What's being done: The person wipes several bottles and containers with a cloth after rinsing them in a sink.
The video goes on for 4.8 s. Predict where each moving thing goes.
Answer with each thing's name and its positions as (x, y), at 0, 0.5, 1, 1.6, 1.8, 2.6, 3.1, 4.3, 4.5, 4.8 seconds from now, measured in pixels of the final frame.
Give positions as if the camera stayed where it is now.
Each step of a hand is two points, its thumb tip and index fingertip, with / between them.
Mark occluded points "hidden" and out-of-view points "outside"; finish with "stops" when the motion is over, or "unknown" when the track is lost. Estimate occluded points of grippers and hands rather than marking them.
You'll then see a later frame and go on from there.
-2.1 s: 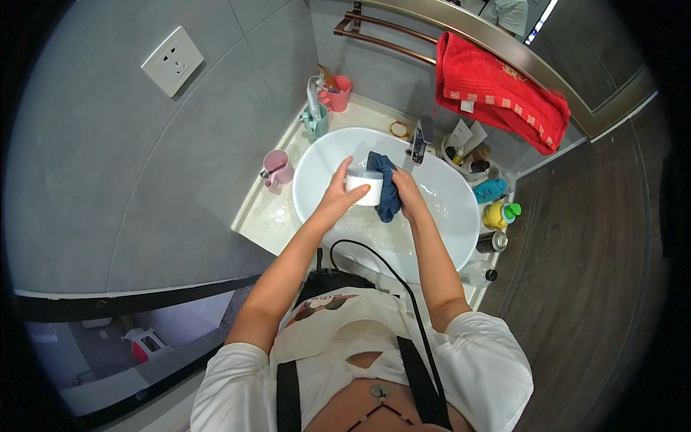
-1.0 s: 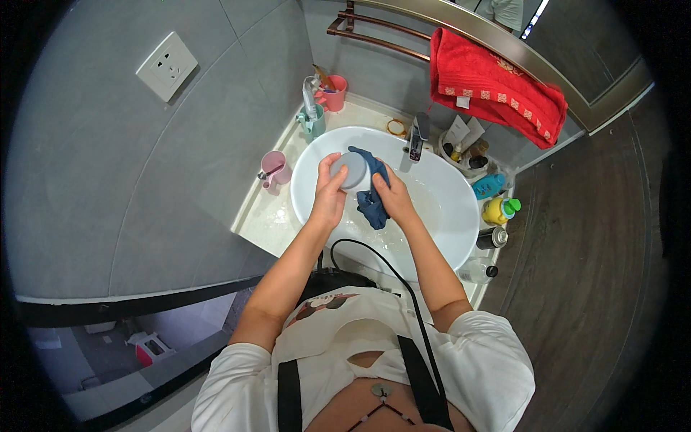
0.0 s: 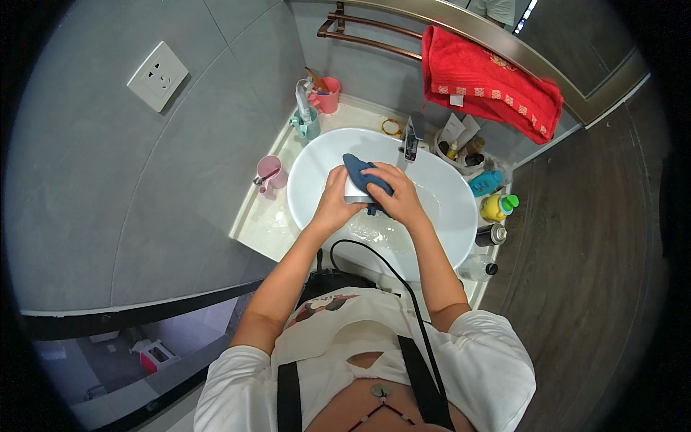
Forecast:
white jar with grey lid: (355, 190) (360, 192) (341, 202) (335, 199) (335, 200) (337, 191) (340, 195) (356, 199) (364, 204) (394, 226)
dark blue cloth: (366, 179) (381, 197) (389, 208) (369, 196) (352, 192) (370, 209) (393, 215) (382, 215) (385, 224) (390, 215)
left hand: (365, 205)/(353, 166) (363, 202)/(348, 179) (324, 187)/(335, 188) (317, 182)/(330, 182) (324, 180)/(334, 179) (316, 174)/(331, 170) (319, 176)/(333, 176) (340, 179)/(352, 184) (349, 186)/(360, 193) (378, 206)/(386, 215)
right hand: (372, 187)/(369, 172) (377, 185)/(376, 176) (382, 231)/(388, 206) (370, 195)/(369, 180) (352, 195)/(350, 176) (370, 211)/(372, 199) (387, 236)/(386, 220) (385, 221)/(383, 202) (393, 226)/(393, 197) (395, 244)/(408, 212)

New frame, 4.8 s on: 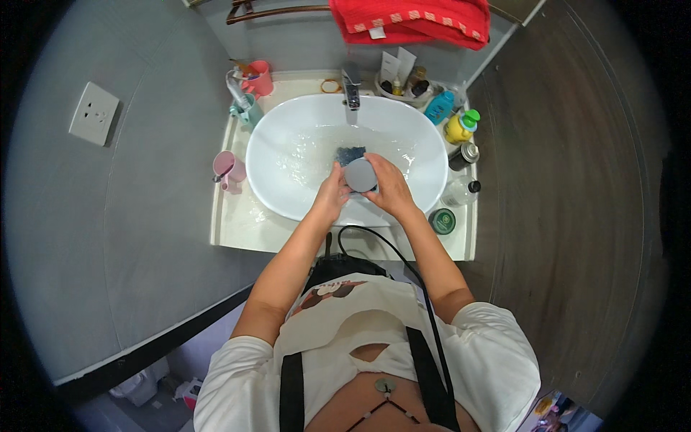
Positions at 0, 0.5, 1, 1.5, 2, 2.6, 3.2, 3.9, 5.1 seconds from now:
white jar with grey lid: (361, 175) (439, 217) (445, 221) (450, 219) (450, 219) (450, 219) (450, 219) (450, 219) hidden
dark blue cloth: (350, 158) (350, 158) (350, 158) (338, 163) (328, 174) (313, 145) (313, 145) (314, 157) (317, 74)
left hand: (338, 162)/(351, 169) (403, 187)/(411, 193) (385, 182)/(391, 184) (315, 172)/(323, 170) (283, 173)/(290, 173) (298, 135)/(315, 139) (292, 121)/(301, 134) (295, 154)/(292, 155) (276, 172)/(272, 168)
right hand: (368, 193)/(368, 156) (436, 234)/(448, 203) (444, 233)/(456, 204) (359, 189)/(355, 168) (347, 183)/(337, 170) (328, 149)/(312, 135) (317, 132)/(316, 133) (324, 138)/(322, 142) (326, 64)/(329, 57)

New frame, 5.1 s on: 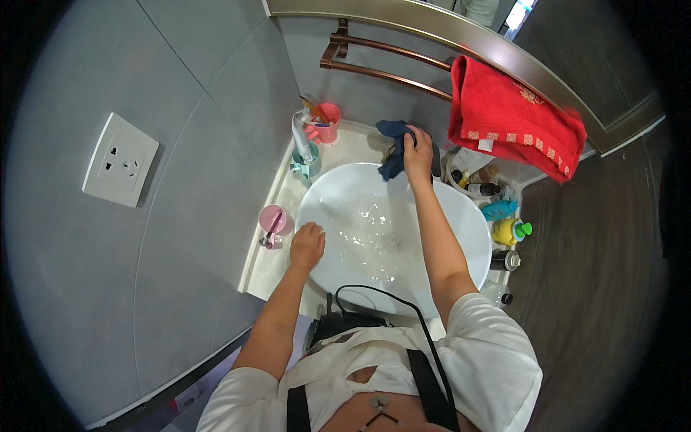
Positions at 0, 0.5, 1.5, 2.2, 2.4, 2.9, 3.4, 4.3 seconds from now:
dark blue cloth: (395, 147) (360, 135) (355, 144) (354, 160) (375, 161) (364, 159) (372, 149) (366, 152)
right hand: (406, 137)/(410, 128) (358, 138)/(359, 124) (357, 149)/(359, 143) (368, 160)/(363, 160) (388, 161)/(389, 158) (362, 155)/(356, 153) (392, 142)/(392, 132) (381, 149)/(386, 144)

